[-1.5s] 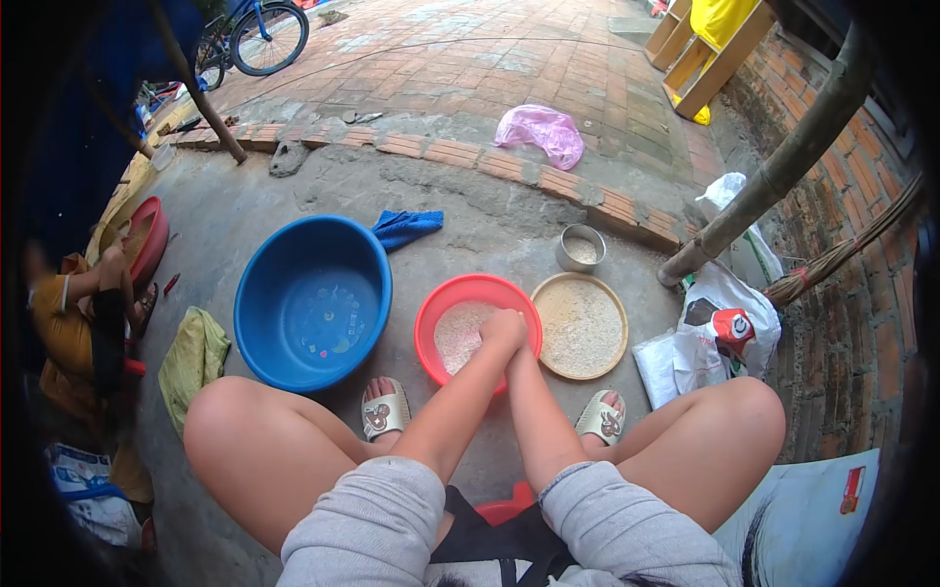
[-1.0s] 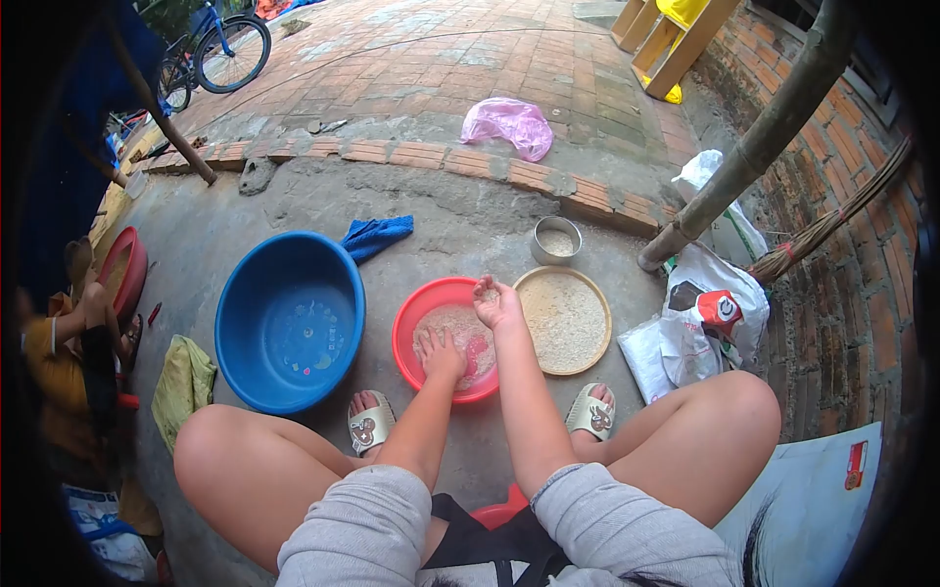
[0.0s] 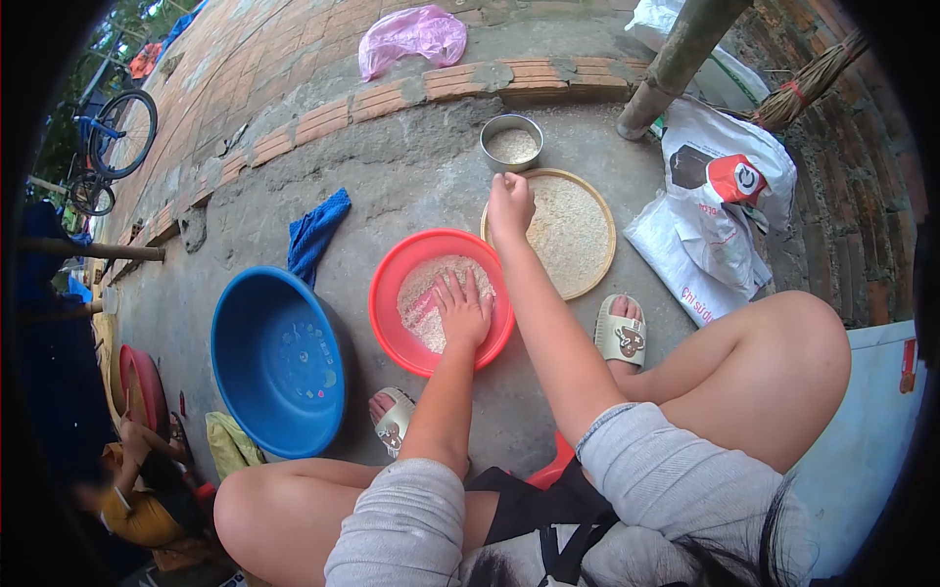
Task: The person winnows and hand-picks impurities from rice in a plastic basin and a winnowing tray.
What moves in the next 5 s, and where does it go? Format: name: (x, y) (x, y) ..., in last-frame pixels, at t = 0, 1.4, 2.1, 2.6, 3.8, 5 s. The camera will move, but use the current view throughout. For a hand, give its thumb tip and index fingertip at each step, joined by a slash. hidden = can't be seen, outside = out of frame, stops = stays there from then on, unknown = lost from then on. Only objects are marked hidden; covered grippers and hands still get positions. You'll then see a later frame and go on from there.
left hand: (489, 296)/(467, 269) (396, 316)/(409, 308) (395, 316)/(406, 305) (402, 319)/(414, 311) (421, 309)/(430, 305) (432, 323)/(432, 322)
right hand: (501, 175)/(507, 176) (436, 302)/(433, 289) (417, 305)/(414, 295) (413, 319)/(414, 315) (441, 291)/(437, 296) (454, 277)/(434, 280)

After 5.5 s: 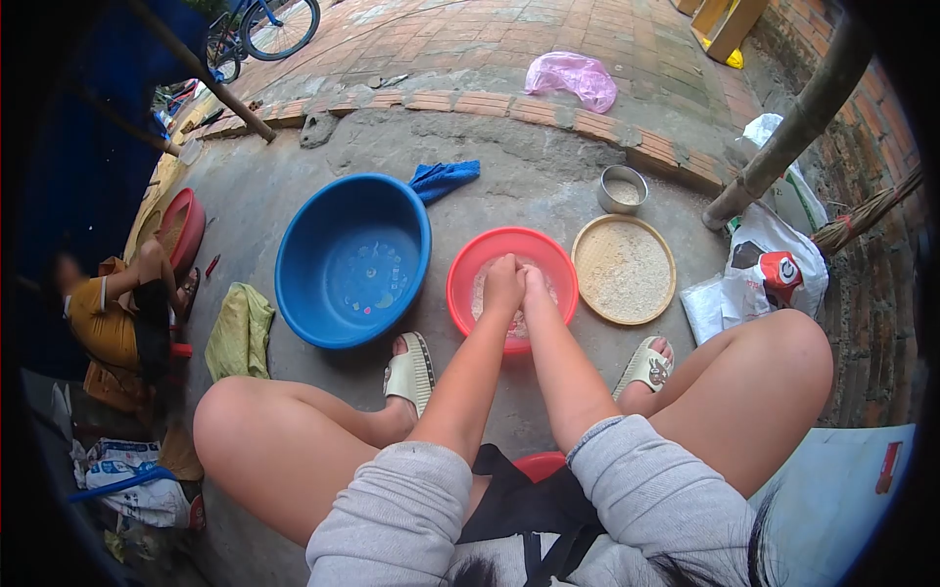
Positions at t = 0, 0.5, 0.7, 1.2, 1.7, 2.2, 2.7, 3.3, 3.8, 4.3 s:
left hand: (520, 269)/(517, 268) (505, 270)/(503, 266) (520, 303)/(516, 295) (513, 293)/(510, 291) (543, 271)/(535, 270) (521, 310)/(520, 307) (519, 269)/(517, 266) (521, 296)/(516, 300) (520, 282)/(515, 278) (526, 294)/(525, 287)
right hand: (515, 264)/(505, 259) (532, 266)/(524, 260) (541, 261)/(532, 253) (542, 276)/(531, 274) (541, 273)/(536, 267) (550, 281)/(542, 276) stops

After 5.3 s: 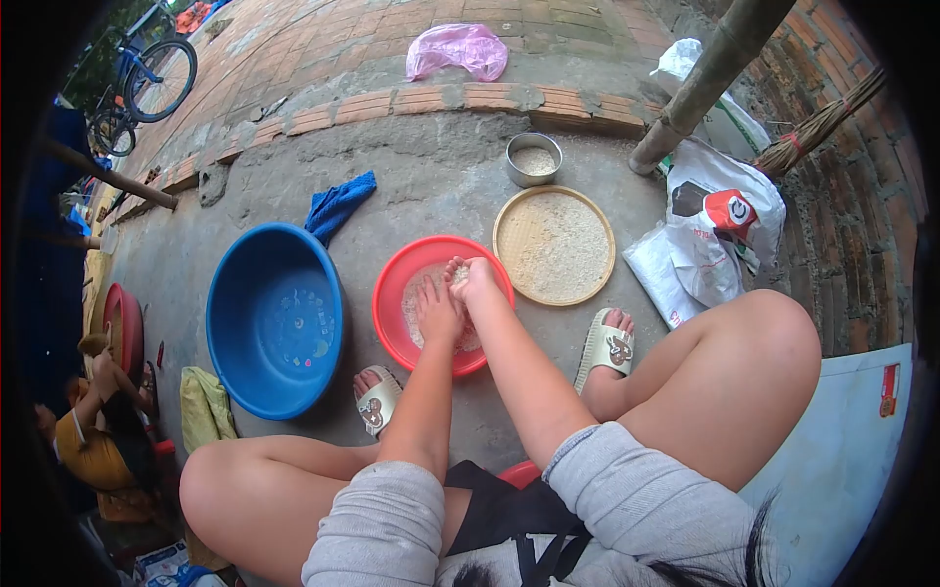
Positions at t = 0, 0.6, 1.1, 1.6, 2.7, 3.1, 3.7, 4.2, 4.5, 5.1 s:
left hand: (457, 299)/(442, 275) (477, 270)/(458, 242) unknown
right hand: (465, 262)/(455, 257) (518, 177)/(511, 169) (564, 147)/(547, 147) (455, 261)/(459, 257) (469, 283)/(468, 265) (435, 280)/(434, 273) (433, 289)/(432, 286) (456, 276)/(455, 262) (431, 283)/(431, 283) (463, 264)/(454, 274)

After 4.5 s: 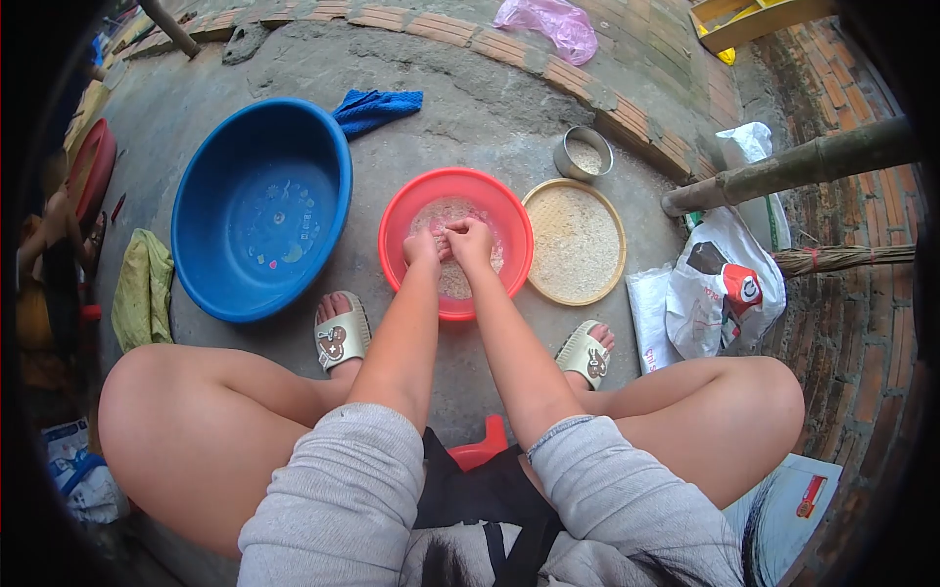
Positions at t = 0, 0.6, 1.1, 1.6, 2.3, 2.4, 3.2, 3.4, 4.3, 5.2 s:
left hand: (427, 226)/(436, 231) (497, 225)/(492, 236) (444, 243)/(438, 240) (492, 229)/(491, 225) (500, 227)/(502, 218) (486, 223)/(486, 213) (492, 236)/(484, 206) (493, 234)/(484, 204) (449, 232)/(448, 225) (425, 223)/(438, 219)
right hand: (446, 229)/(446, 229) (484, 223)/(471, 229) (492, 228)/(480, 225) (500, 229)/(488, 222) (504, 226)/(496, 218) (501, 226)/(493, 218) (579, 194)/(575, 184) (584, 192)/(580, 182) (475, 241)/(481, 231) (472, 242)/(474, 238)

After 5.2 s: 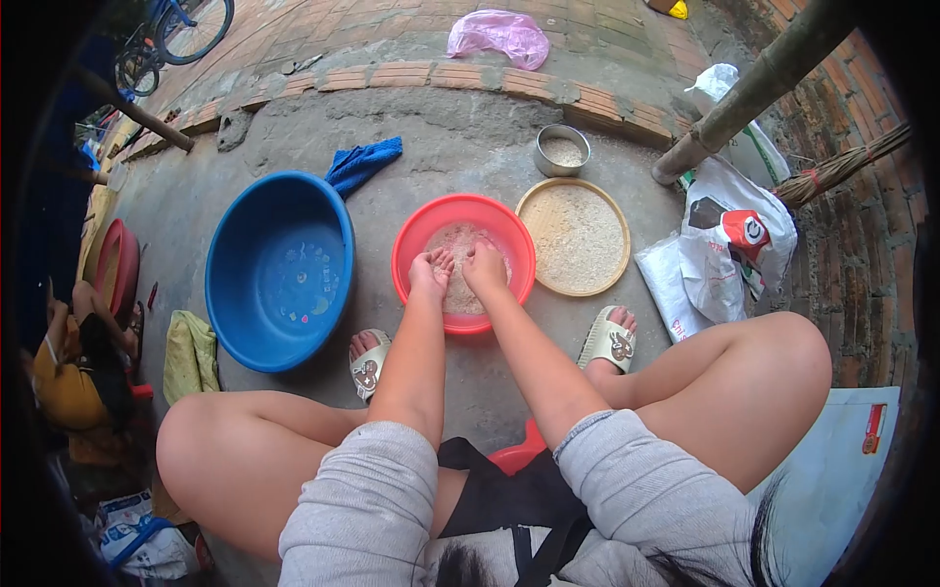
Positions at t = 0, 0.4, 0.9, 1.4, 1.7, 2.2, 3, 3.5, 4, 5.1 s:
right hand: (472, 259)/(473, 255) (457, 261)/(457, 260) (479, 291)/(482, 284) (467, 268)/(473, 264) (472, 279)/(475, 277) (479, 277)/(483, 273) (479, 286)/(484, 279) (471, 272)/(471, 263) (452, 284)/(451, 279) (456, 283)/(456, 278)

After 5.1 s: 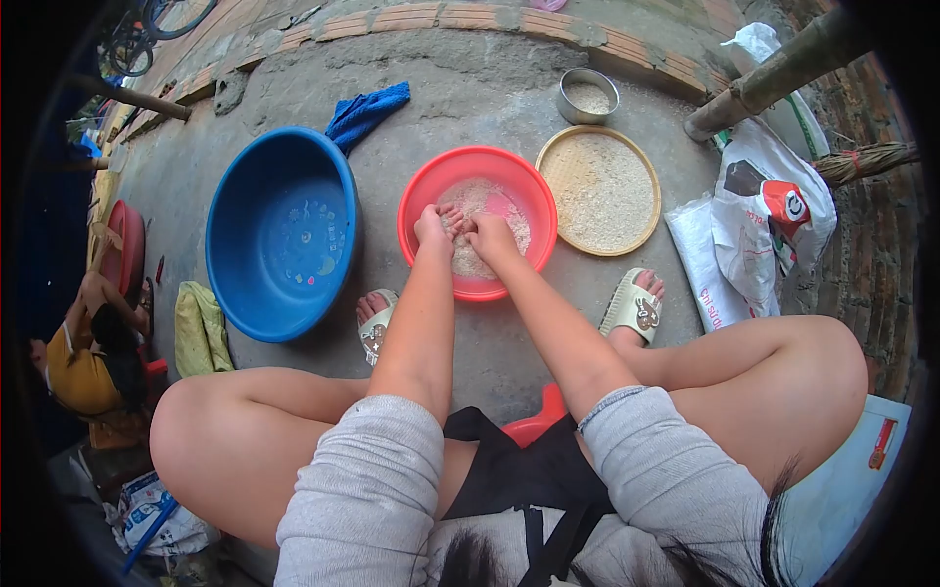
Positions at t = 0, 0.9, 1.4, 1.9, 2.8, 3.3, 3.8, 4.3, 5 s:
red plastic basin: (477, 225) (477, 225) (477, 225) (477, 225) (477, 225) (477, 225) (479, 222) (489, 140) outside
left hand: (436, 207)/(449, 205) (445, 217)/(457, 216) (477, 196)/(488, 205) (502, 191)/(499, 192) (512, 203)/(492, 173) unknown
right hand: (471, 239)/(471, 234) (474, 232)/(476, 227) (488, 189)/(487, 200) (507, 191)/(496, 189) (606, 137)/(599, 122) (553, 139)/(559, 143) (535, 190)/(550, 194) (582, 131)/(594, 136) outside

